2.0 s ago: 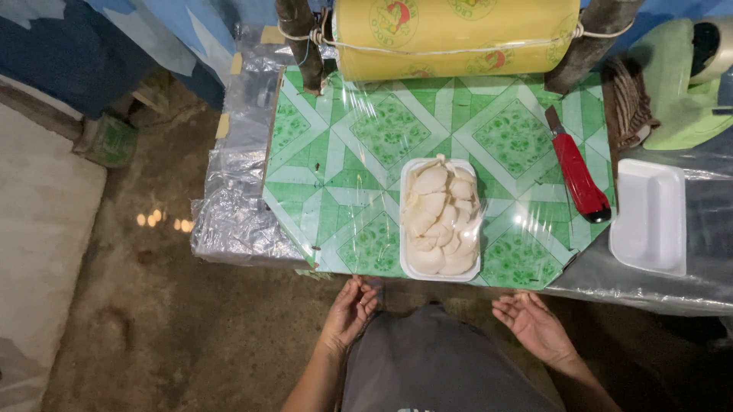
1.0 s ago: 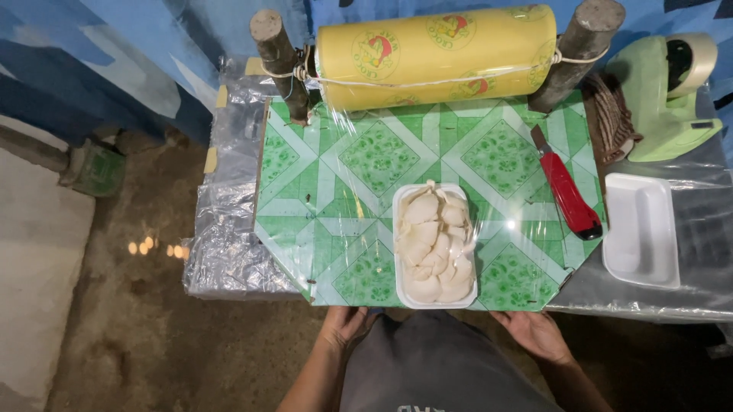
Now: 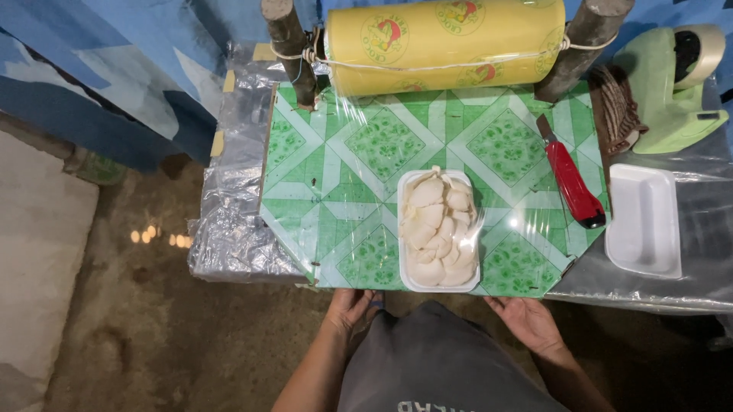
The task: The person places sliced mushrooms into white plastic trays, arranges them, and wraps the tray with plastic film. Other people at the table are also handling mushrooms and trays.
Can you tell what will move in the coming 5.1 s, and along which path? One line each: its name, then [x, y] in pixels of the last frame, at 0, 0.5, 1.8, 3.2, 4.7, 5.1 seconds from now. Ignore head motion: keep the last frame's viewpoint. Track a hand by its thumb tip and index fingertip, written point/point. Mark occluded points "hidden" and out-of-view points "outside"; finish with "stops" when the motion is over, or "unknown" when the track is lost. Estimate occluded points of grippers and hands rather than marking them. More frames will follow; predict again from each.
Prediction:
sheet of clear plastic film: [444, 192] [444, 191] [438, 194] [425, 186] stops
left hand: [368, 273]/[370, 266] [360, 261]/[365, 261] [305, 223]/[298, 204] [399, 241]/[430, 144] [405, 253]/[434, 184] [406, 258]/[436, 188]
right hand: [518, 288]/[505, 266] [516, 290]/[506, 288] [483, 345]/[468, 338] [386, 262]/[427, 198] [385, 263]/[412, 203] [383, 266]/[414, 203]

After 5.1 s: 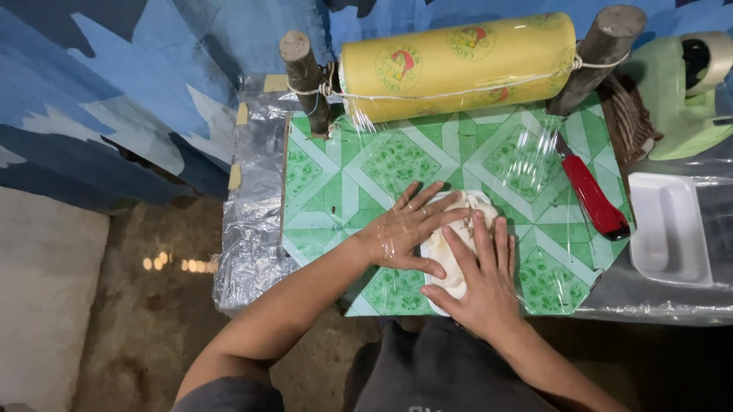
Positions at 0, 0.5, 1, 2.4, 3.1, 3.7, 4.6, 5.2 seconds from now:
left hand: [444, 284]/[468, 211] [443, 284]/[468, 213] [442, 285]/[461, 196] [429, 225]/[443, 185] [438, 223]/[456, 189] [442, 228]/[460, 190] [444, 229]/[463, 196] [443, 229]/[462, 196]
right hand: [420, 293]/[447, 228] [422, 291]/[446, 229] [422, 288]/[447, 228] [475, 278]/[522, 219] [547, 190]/[525, 188] [504, 241]/[476, 207] [503, 239]/[495, 208] [521, 210]/[515, 210]

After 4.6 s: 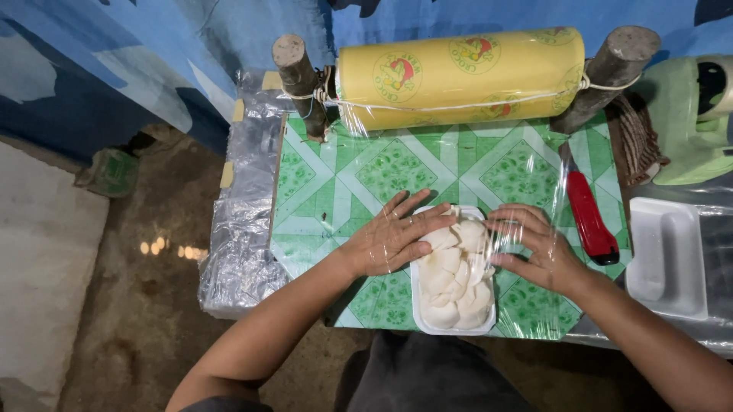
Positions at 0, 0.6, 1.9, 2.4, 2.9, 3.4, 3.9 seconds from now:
right hand: [492, 261]/[486, 229] [513, 233]/[508, 232] [496, 240]/[497, 204] [480, 237]/[487, 194] [497, 242]/[485, 222] [487, 244]/[481, 232] [484, 239]/[477, 223]

